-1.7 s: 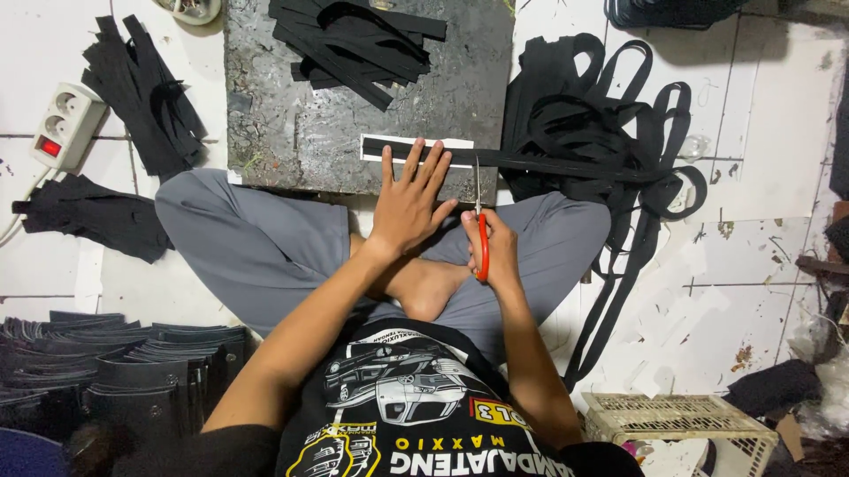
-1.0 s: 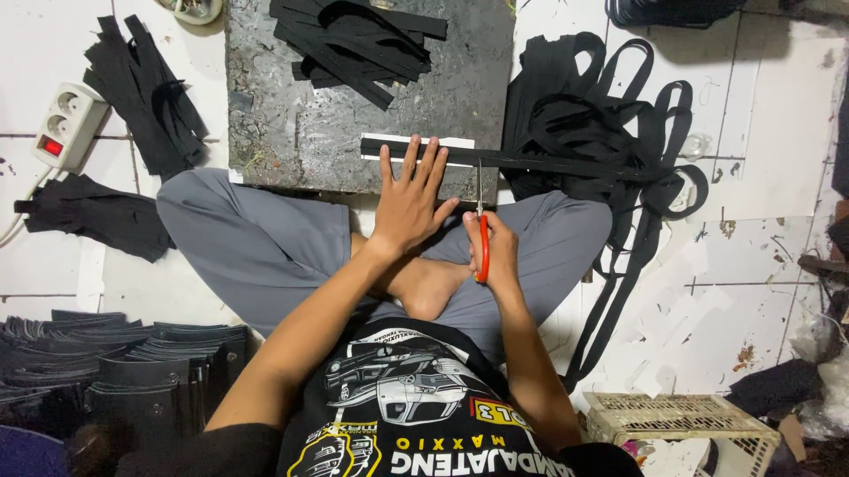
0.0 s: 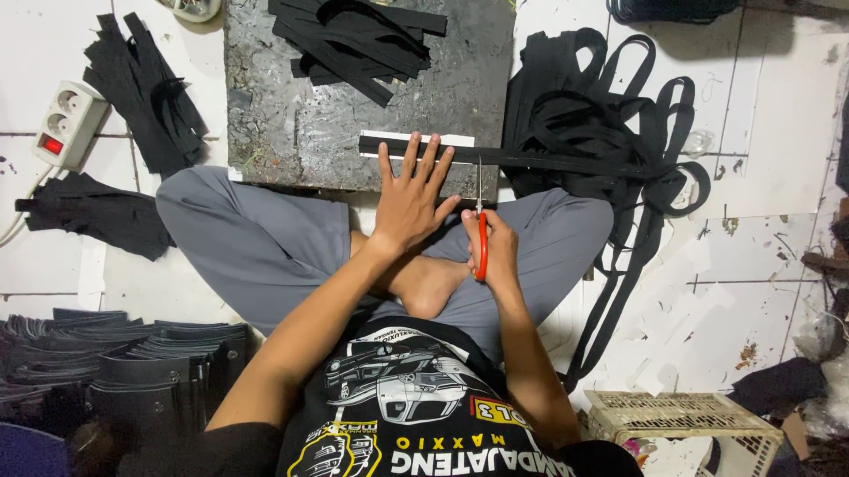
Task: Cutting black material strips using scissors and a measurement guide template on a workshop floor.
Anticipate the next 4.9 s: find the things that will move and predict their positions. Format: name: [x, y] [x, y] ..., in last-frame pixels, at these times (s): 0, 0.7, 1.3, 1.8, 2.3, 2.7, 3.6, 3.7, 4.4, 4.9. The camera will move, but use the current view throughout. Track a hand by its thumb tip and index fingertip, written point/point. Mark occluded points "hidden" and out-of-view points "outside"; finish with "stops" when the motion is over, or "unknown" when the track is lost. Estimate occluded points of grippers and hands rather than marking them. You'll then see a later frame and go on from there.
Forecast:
red-handled scissors: [482, 221] [478, 219] [477, 219] [477, 219] [475, 221] [438, 219] [437, 206] [436, 207] [474, 230] [479, 219]
left hand: [459, 197]/[449, 147] [459, 197]/[449, 147] [459, 197]/[447, 146] [459, 195]/[449, 146] [455, 192]/[439, 141] [414, 147]/[406, 150] [412, 157]/[403, 161] [410, 155]/[403, 158] [418, 66]/[407, 59] [451, 192]/[447, 146]
right hand: [465, 212]/[463, 221] [462, 212]/[461, 222] [461, 213]/[460, 220] [460, 211]/[458, 218] [459, 213]/[459, 218] [419, 216]/[422, 219] [420, 200]/[421, 217] [420, 200]/[429, 222] [460, 220]/[458, 238] [465, 208]/[459, 223]

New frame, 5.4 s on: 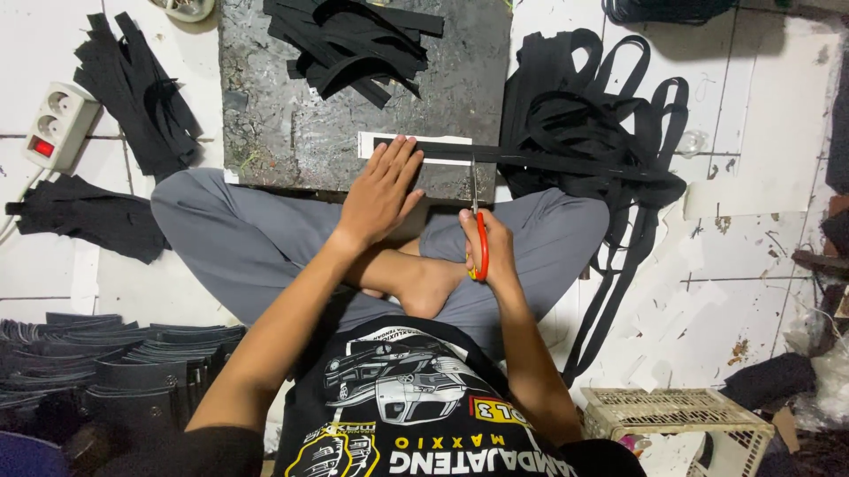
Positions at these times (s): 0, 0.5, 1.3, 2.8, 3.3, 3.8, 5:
red-handled scissors: [479, 221] [482, 222] [480, 222] [444, 223] [435, 216] [434, 216] [479, 228]
left hand: [421, 192]/[419, 149] [412, 192]/[409, 151] [458, 194]/[454, 150] [422, 154]/[416, 142] [410, 162]/[402, 163] [409, 162]/[402, 163] [452, 203]/[453, 163]
right hand: [464, 211]/[461, 227] [466, 211]/[464, 227] [465, 214]/[463, 225] [428, 220]/[429, 224] [417, 210]/[415, 220] [420, 209]/[426, 227] [466, 219]/[465, 239]

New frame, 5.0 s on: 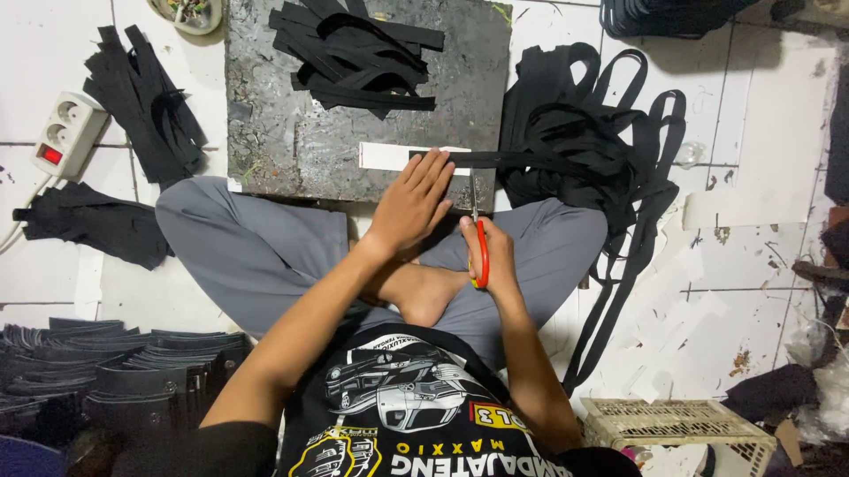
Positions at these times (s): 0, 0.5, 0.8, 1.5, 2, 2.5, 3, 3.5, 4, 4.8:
red-handled scissors: [478, 229] [480, 228] [480, 226] [477, 226] [481, 225] [480, 225] [478, 221] [458, 225] [432, 218] [432, 218]
left hand: [450, 204]/[451, 164] [403, 194]/[404, 159] [397, 194]/[396, 159] [451, 204]/[447, 159] unknown
right hand: [464, 220]/[464, 240] [465, 217]/[465, 236] [464, 217]/[463, 236] [463, 216]/[460, 228] [466, 216]/[463, 227] [464, 216]/[461, 227] [462, 211]/[462, 226] [442, 221]/[442, 224] [416, 213]/[415, 220] [419, 210]/[419, 227]

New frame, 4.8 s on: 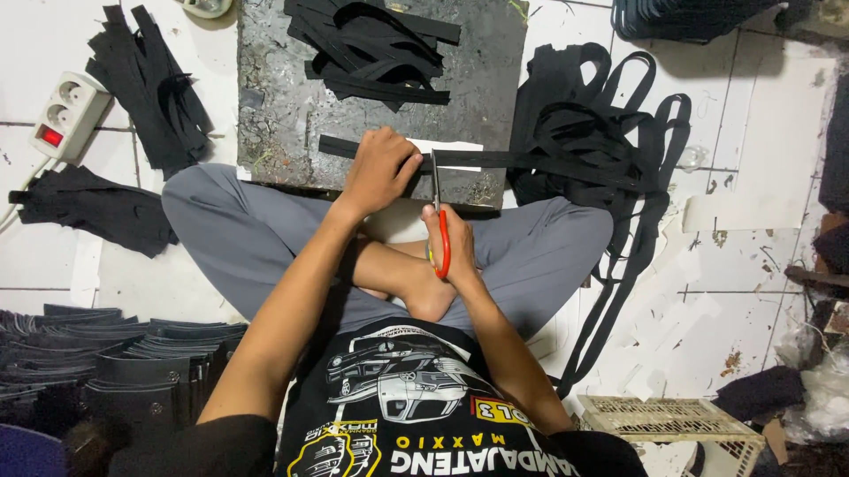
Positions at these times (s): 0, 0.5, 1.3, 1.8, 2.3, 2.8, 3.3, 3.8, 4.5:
red-handled scissors: [440, 216] [479, 235] [488, 223] [485, 224] [484, 222] [485, 222] [483, 221] [484, 221] [446, 226]
left hand: [420, 160]/[414, 158] [390, 43]/[381, 45] [441, 195]/[443, 157] [410, 192]/[413, 156] [460, 199]/[458, 154] [463, 201]/[459, 155] [460, 199]/[458, 154] [460, 201]/[458, 155] [430, 158]/[427, 147]
right hand: [428, 207]/[427, 225] [465, 226]/[462, 243] [475, 213]/[469, 229] [472, 213]/[470, 235] [471, 212]/[468, 228] [470, 212]/[468, 230] [469, 213]/[466, 225] [469, 212]/[465, 225] [432, 224]/[433, 228]

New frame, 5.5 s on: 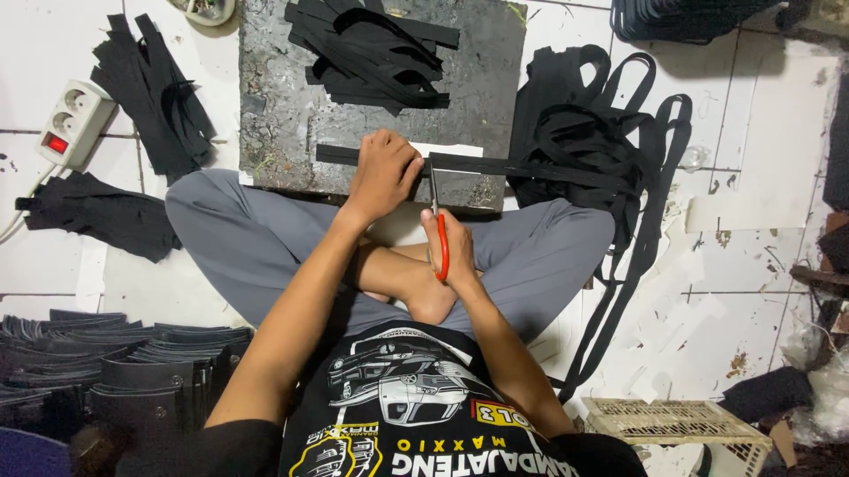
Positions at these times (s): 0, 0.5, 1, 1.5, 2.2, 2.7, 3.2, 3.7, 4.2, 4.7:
red-handled scissors: [438, 220] [465, 239] [485, 230] [484, 227] [487, 227] [485, 224] stops
short black strip: [371, 156] [341, 131] hidden hidden hidden hidden hidden hidden hidden hidden
left hand: [422, 162]/[416, 160] [389, 112]/[379, 109] [451, 176]/[454, 147] [428, 202]/[426, 159] [412, 198]/[412, 162] [456, 196]/[451, 152] stops
right hand: [427, 213]/[432, 232] [454, 234]/[449, 246] [473, 220]/[465, 236] [471, 218]/[465, 232] stops

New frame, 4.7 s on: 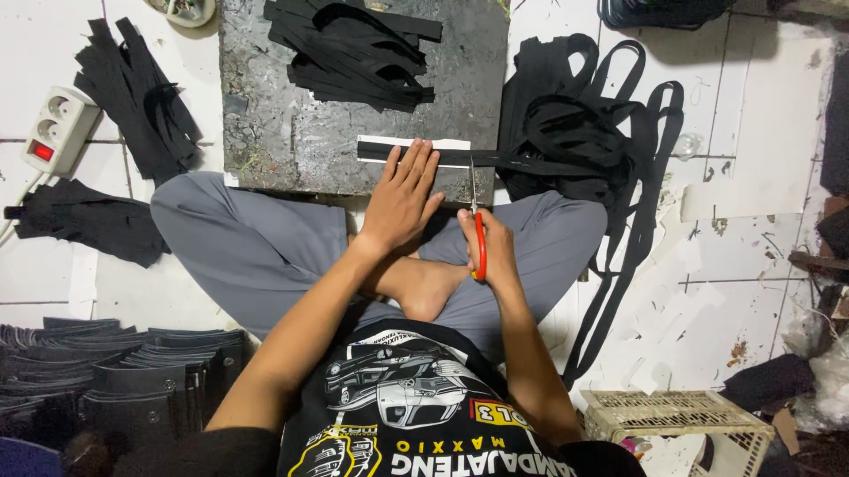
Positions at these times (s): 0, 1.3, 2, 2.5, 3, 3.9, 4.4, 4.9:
red-handled scissors: [478, 219] [431, 216] [430, 214] [482, 223] [473, 216] [483, 219] stops
short black strip: hidden hidden [359, 152] [342, 101] [334, 99] stops
left hand: [441, 195]/[435, 151] [413, 157]/[405, 152] [413, 157]/[404, 153] [392, 108]/[382, 96] [456, 194]/[460, 152] [425, 198]/[415, 151] [456, 202]/[450, 153] [455, 197]/[447, 150]
right hand: [461, 212]/[462, 230] [415, 211]/[417, 221] [417, 208]/[425, 223] [469, 212]/[466, 232] [458, 208]/[462, 228] [468, 209]/[469, 230] [466, 211]/[467, 228] [465, 211]/[464, 222]

